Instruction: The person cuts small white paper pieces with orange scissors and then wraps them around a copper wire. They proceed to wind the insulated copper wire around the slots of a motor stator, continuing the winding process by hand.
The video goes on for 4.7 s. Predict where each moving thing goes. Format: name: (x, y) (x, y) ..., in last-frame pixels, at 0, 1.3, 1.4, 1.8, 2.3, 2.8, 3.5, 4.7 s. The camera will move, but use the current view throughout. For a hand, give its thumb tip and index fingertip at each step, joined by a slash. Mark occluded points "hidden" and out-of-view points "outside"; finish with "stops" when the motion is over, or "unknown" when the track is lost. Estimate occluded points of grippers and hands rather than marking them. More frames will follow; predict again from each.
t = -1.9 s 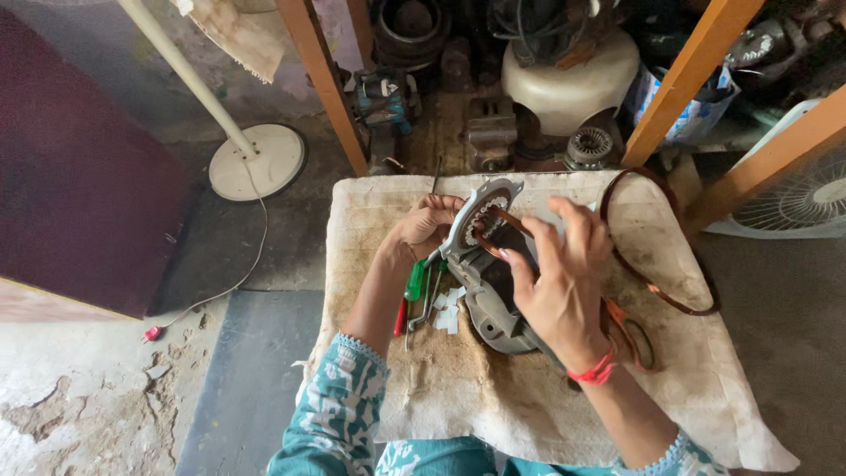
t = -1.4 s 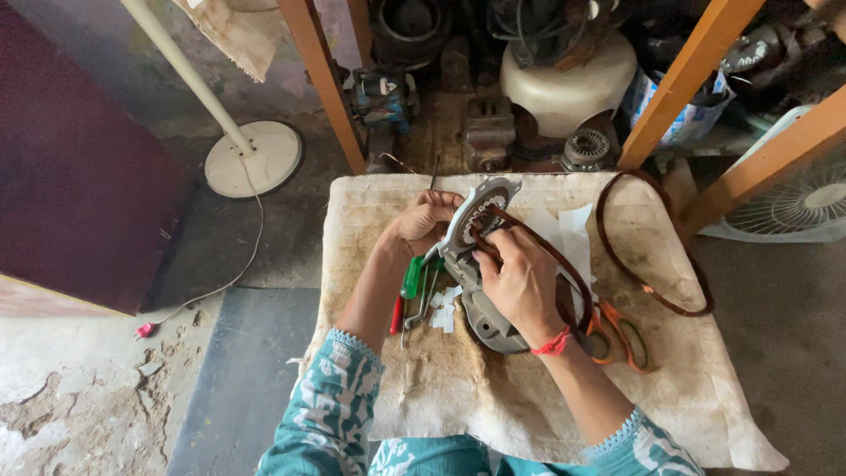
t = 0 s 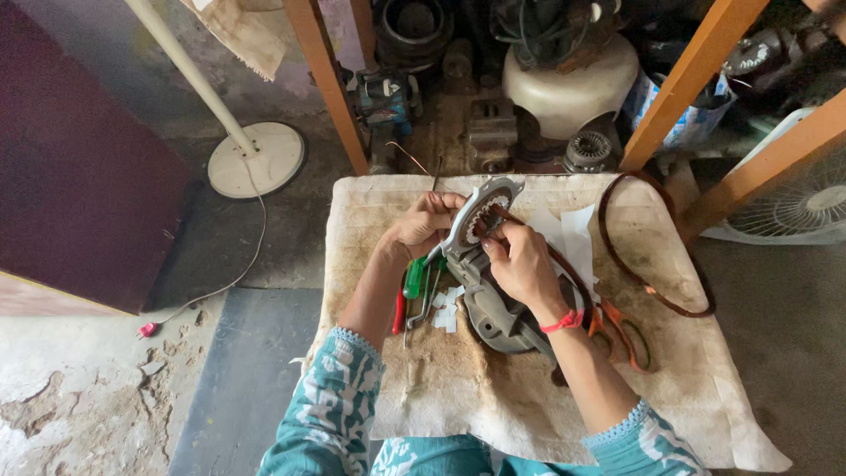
copper wire coil threaded in stator: (555, 259) (516, 223) (515, 223) stops
left hand: (466, 219)/(473, 212) (466, 217)/(471, 207) (467, 220)/(471, 206) (465, 203)/(465, 198) (467, 220)/(468, 203) (465, 224)/(468, 214) (463, 208)/(467, 206) (462, 223)/(457, 206)

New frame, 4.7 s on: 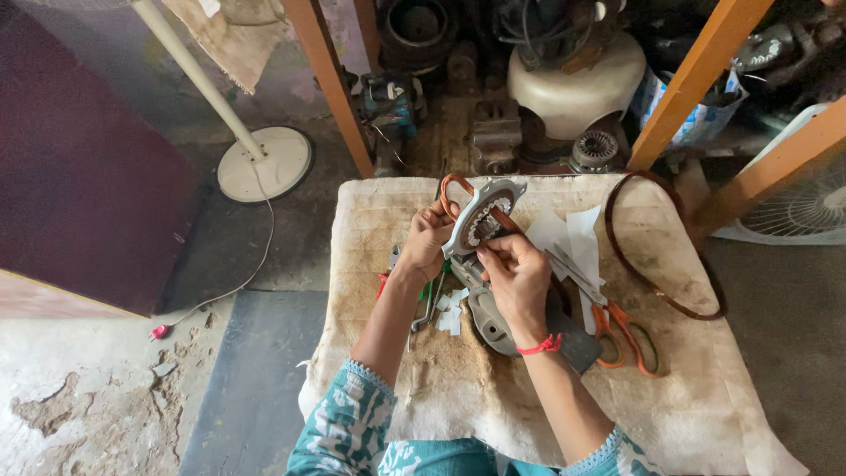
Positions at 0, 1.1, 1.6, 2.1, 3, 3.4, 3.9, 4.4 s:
copper wire coil threaded in stator: (510, 226) (522, 236) (530, 242) (532, 243) (524, 235) (542, 249) (536, 246) (545, 254)
right hand: (480, 249)/(483, 249) (491, 249)/(480, 227) (500, 263)/(488, 242) (482, 252)/(482, 239) (489, 253)/(485, 244) (486, 254)/(489, 233) (489, 260)/(482, 247) (510, 293)/(503, 271)

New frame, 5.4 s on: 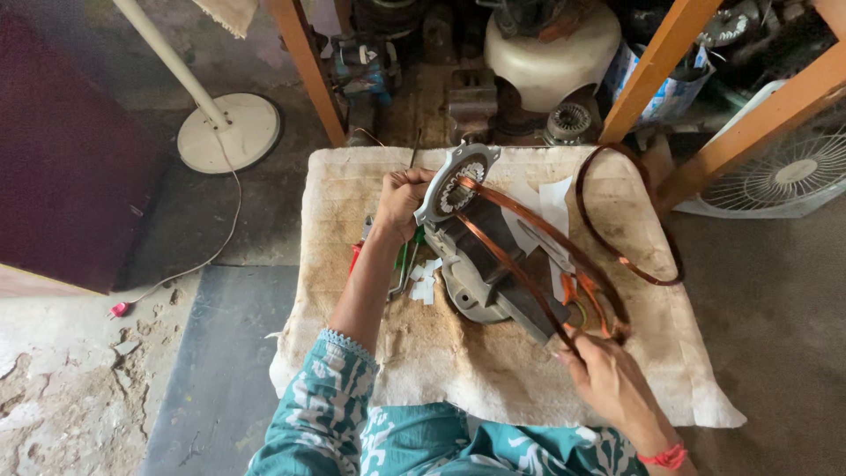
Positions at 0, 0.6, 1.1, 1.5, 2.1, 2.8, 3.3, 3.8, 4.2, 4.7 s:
copper wire coil threaded in stator: (545, 231) (537, 223) (524, 210) (523, 210) (526, 212) (521, 205) stops
small white paper piece: hidden hidden hidden hidden (429, 277) (454, 264) (471, 256) (476, 261) (468, 270) (459, 254)
left hand: (439, 184)/(441, 177) (439, 187)/(443, 180) (442, 187)/(445, 181) (444, 187)/(446, 181) (444, 192)/(448, 184) (447, 269)/(452, 267) (461, 257)/(465, 259) (464, 262)/(458, 241) (458, 265)/(460, 265) (452, 252)/(455, 254)
right hand: (562, 351)/(567, 345) (578, 328)/(588, 332) (593, 311)/(600, 290) (423, 306)/(428, 285) (430, 300)/(429, 298) (462, 276)/(460, 265) (479, 271)/(479, 250) (479, 269)/(481, 262) (471, 272)/(466, 261) (465, 256)/(463, 251)

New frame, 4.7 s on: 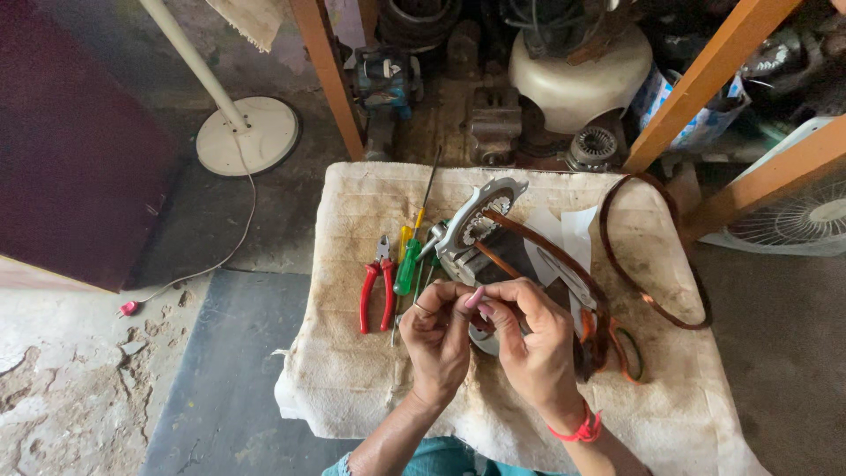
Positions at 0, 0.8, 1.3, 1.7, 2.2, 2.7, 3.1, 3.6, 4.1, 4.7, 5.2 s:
small white paper piece: (481, 296) (491, 291) (494, 286) (495, 272) (480, 242) (480, 245) (478, 242) (475, 242) (470, 249) hidden hidden
left hand: (473, 293)/(477, 295) (489, 291)/(495, 302) (484, 285)/(486, 289) (482, 281)/(478, 280) (447, 213)/(451, 201) (421, 214)/(449, 201) (456, 228)/(462, 202) (463, 226)/(471, 204) (464, 224)/(471, 209) stops
right hand: (488, 300)/(486, 294) (498, 298)/(493, 286) (504, 298)/(498, 285) (495, 278)/(494, 276) (487, 242)/(496, 236) (483, 247)/(493, 242) (485, 244)/(490, 242) (479, 243)/(484, 235) (475, 253)/(484, 244) (467, 252)/(483, 244) (486, 237)/(487, 232)

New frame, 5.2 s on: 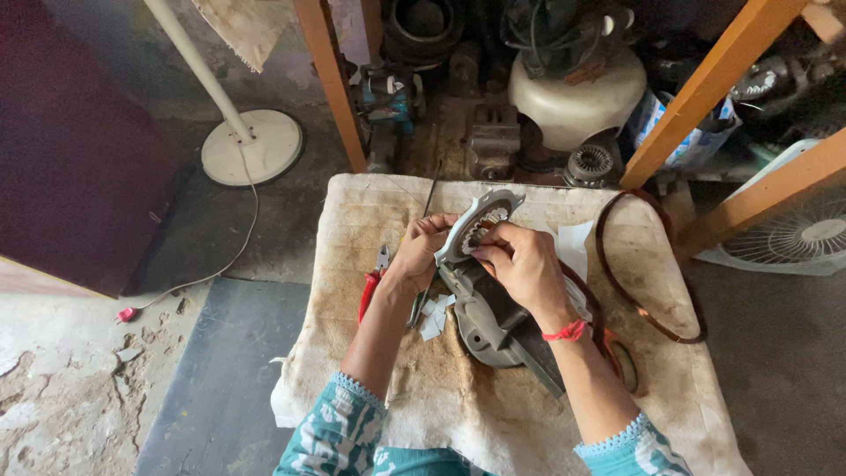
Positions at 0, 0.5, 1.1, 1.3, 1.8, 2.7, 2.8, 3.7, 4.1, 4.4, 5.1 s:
copper wire coil threaded in stator: (576, 282) (576, 282) (576, 282) (576, 282) (576, 282) (576, 282) (576, 282) (576, 282) (555, 272) stops
left hand: (456, 234)/(462, 222) (458, 236)/(461, 222) (457, 235)/(463, 225) (458, 234)/(463, 224) (459, 235)/(462, 226) (458, 232)/(462, 224) (458, 233)/(462, 223) (457, 232)/(462, 225) (458, 228)/(463, 223) (444, 224)/(451, 207) (424, 283)/(430, 260)
right hand: (481, 248)/(482, 243) (481, 245)/(476, 242) (491, 248)/(474, 237) (493, 248)/(475, 238) (491, 248)/(476, 241) (484, 253)/(477, 248) (484, 252)/(477, 247) (485, 256)/(479, 249) (485, 256)/(477, 248) (568, 304)/(585, 283) (625, 344)/(625, 332)

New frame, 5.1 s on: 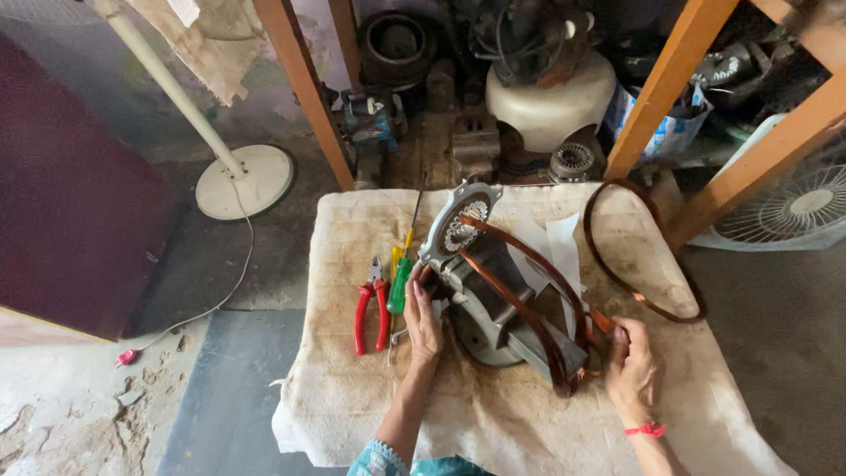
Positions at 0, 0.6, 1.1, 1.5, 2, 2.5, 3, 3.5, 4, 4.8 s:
left hand: (418, 287)/(423, 266) (439, 292)/(432, 269) (442, 292)/(436, 267) (447, 291)/(435, 267) (440, 290)/(432, 269) (445, 288)/(436, 268) stops
right hand: (622, 334)/(621, 323) (608, 347)/(612, 338) (655, 333)/(671, 305) (460, 302)/(484, 233) (470, 301)/(472, 242) (467, 299)/(472, 245) (466, 302)/(476, 243) stops

